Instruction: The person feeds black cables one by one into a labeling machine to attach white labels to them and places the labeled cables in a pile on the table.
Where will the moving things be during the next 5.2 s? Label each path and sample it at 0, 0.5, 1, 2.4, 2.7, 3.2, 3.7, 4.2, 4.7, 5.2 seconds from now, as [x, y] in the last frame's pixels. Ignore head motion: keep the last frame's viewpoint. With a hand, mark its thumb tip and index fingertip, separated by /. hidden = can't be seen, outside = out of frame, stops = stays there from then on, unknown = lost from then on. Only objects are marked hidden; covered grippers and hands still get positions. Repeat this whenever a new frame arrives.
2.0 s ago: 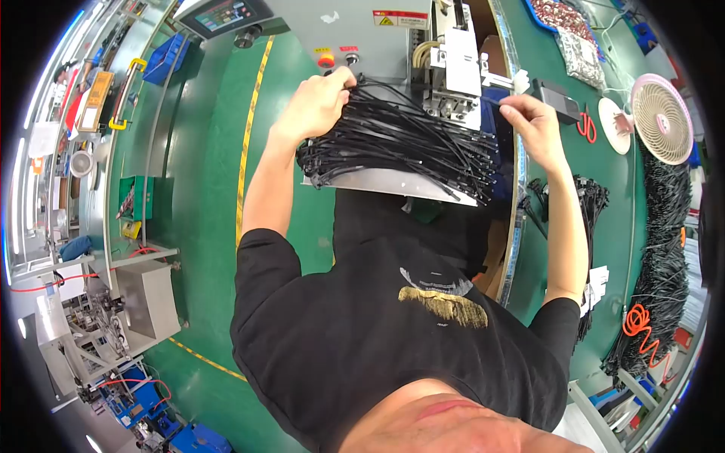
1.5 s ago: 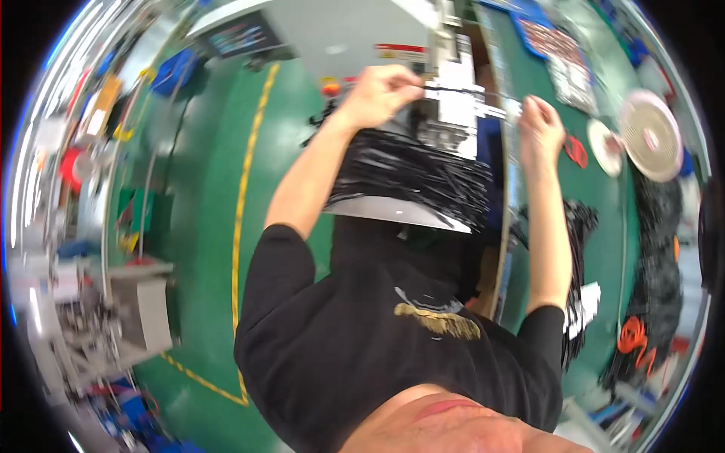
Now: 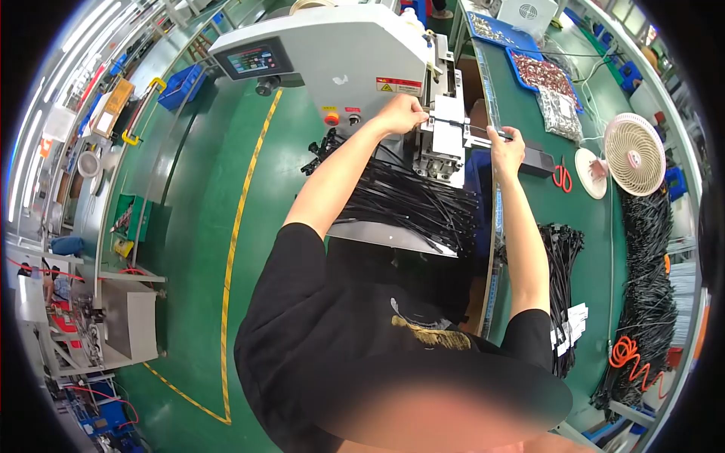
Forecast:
black cable: [455, 123] [455, 123] [458, 122] [456, 124] [457, 123] [456, 126] [460, 120] [507, 206] [551, 314] hidden
left hand: [427, 116]/[419, 119] [427, 117]/[418, 118] [425, 116]/[418, 119] [428, 118]/[420, 119] [427, 117]/[419, 119] [427, 120]/[416, 122] [428, 115]/[419, 117] [423, 160]/[429, 156] [544, 273]/[553, 271] [355, 188]/[356, 179]
right hand: [489, 128]/[503, 130] [497, 128]/[498, 131] [507, 128]/[498, 128] [504, 128]/[501, 126] [500, 126]/[493, 128] [500, 132]/[496, 133] [507, 125]/[502, 129] [576, 248]/[569, 252] [573, 375]/[576, 379] [544, 273]/[555, 263]

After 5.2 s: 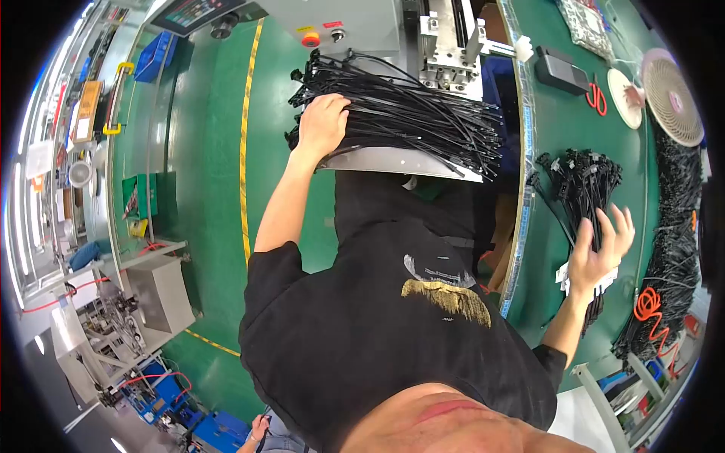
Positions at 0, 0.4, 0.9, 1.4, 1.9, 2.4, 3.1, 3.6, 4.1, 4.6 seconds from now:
black cable: hidden hidden hidden [352, 110] [327, 115] [334, 301] [461, 75] [537, 185] [514, 206] [511, 76]
left hand: [350, 113]/[349, 103] [353, 126]/[354, 119] [335, 119]/[332, 112] [308, 124]/[311, 112] [276, 127]/[275, 128] [274, 104]/[285, 98] [392, 93]/[404, 97] [485, 200]/[499, 198] [463, 203]/[476, 202] [454, 74]/[453, 62]
right hand: [587, 221]/[600, 212] [438, 197]/[434, 175] [356, 119]/[361, 114] [362, 116]/[374, 113] [346, 128]/[327, 118] [430, 358]/[397, 375] [555, 93]/[552, 79] [599, 187]/[597, 169] [568, 221]/[572, 215] [575, 105]/[572, 91]

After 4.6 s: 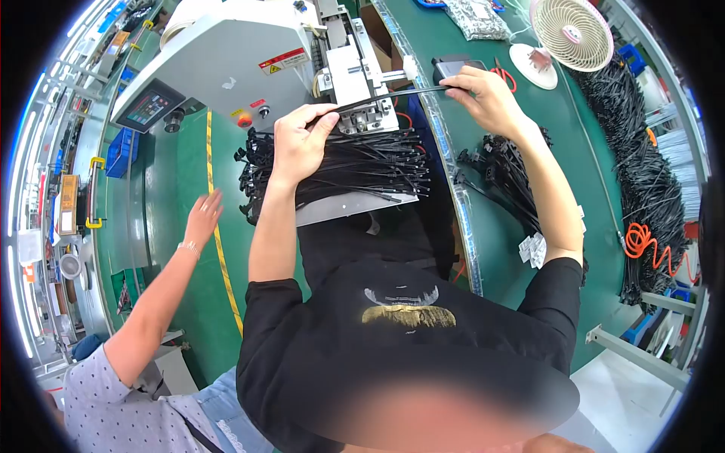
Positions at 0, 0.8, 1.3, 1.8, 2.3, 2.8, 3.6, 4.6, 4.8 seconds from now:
black cable: [383, 96] [357, 56] [347, 65] [342, 68] [333, 73] [351, 69] [352, 68] [351, 66] [346, 68]
left hand: [335, 116]/[334, 107] [308, 80]/[307, 82] [308, 78]/[303, 85] [309, 79]/[305, 82] [320, 76]/[315, 81] [319, 76]/[313, 81] [318, 79]/[313, 83] [321, 76]/[319, 80] [325, 77]/[322, 81]
right hand: [451, 92]/[445, 82] [430, 43]/[430, 45] [408, 55]/[410, 59] [408, 50]/[413, 43] [381, 67]/[378, 65] [418, 51]/[418, 42] [413, 48]/[406, 54] [409, 56]/[409, 60] [398, 56]/[405, 56]

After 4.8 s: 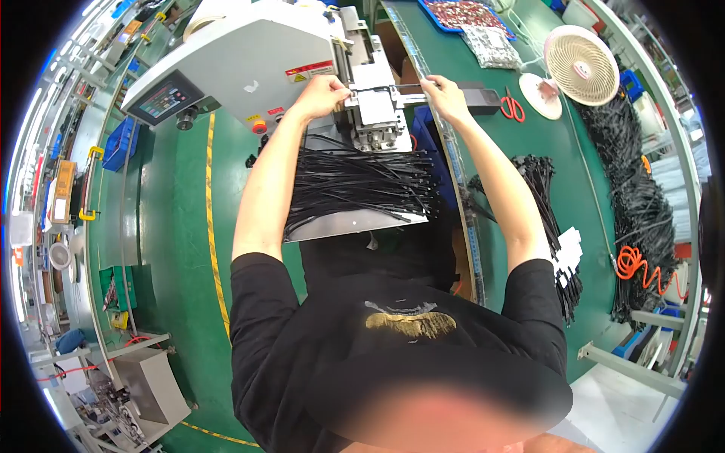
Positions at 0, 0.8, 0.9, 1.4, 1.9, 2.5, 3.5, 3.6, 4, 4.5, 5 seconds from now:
black cable: [379, 87] [379, 87] [380, 88] [382, 86] [383, 87] [386, 82] [514, 230] [514, 230] hidden hidden hidden
left hand: [350, 92]/[346, 96] [349, 91]/[339, 99] [349, 92]/[339, 100] [348, 92]/[338, 102] [350, 94]/[338, 105] [350, 91]/[340, 97] [494, 208]/[507, 200] [452, 212]/[463, 200] [311, 167]/[310, 158] [322, 148]/[326, 144] [300, 148]/[299, 140]
right hand: [423, 81]/[428, 80] [422, 78]/[427, 85] [426, 77]/[426, 86] [431, 77]/[426, 85] [430, 80]/[426, 87] [437, 73]/[434, 78] [574, 289]/[590, 294] [573, 270]/[587, 271] [495, 233]/[493, 212] [377, 165]/[384, 161] [377, 164]/[390, 169]

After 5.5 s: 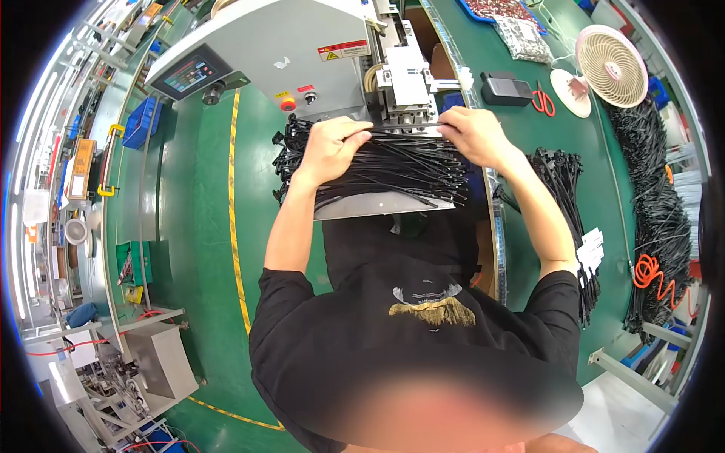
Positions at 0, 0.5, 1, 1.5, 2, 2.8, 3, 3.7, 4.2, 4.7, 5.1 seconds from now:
black cable: [399, 126] [425, 87] [415, 64] [429, 63] [419, 70] [413, 71] stops
left hand: [368, 134]/[369, 124] [361, 96]/[365, 87] [350, 79]/[360, 70] [390, 66]/[384, 65] [379, 72]/[370, 76] stops
right hand: [442, 129]/[444, 123] [491, 95]/[488, 87] [473, 59]/[477, 62] [477, 56]/[481, 61] [463, 62]/[464, 67] [459, 62]/[460, 67] stops

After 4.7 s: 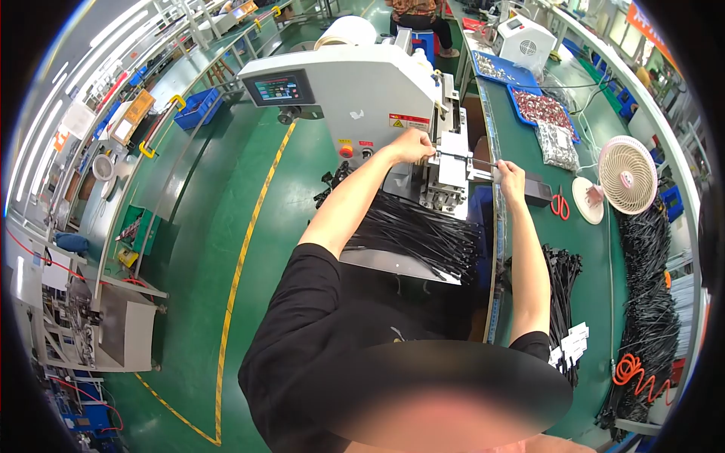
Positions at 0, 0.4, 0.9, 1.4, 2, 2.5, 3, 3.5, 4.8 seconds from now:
black cable: [460, 156] [458, 158] [458, 157] [461, 158] [461, 158] [522, 246] [546, 313] hidden hidden
left hand: [433, 152]/[428, 152] [433, 150]/[428, 152] [433, 152]/[428, 152] [433, 152]/[427, 155] [433, 153]/[428, 154] [450, 184]/[453, 183] [520, 276]/[535, 272] [373, 189]/[375, 181] [388, 184]/[387, 178]
right hand: [499, 160]/[495, 166] [499, 161]/[495, 166] [500, 158]/[495, 164] [500, 160]/[496, 164] [498, 162]/[495, 165] [572, 288]/[567, 287] [573, 397]/[582, 406] [561, 287]/[565, 276] [496, 202]/[497, 197]

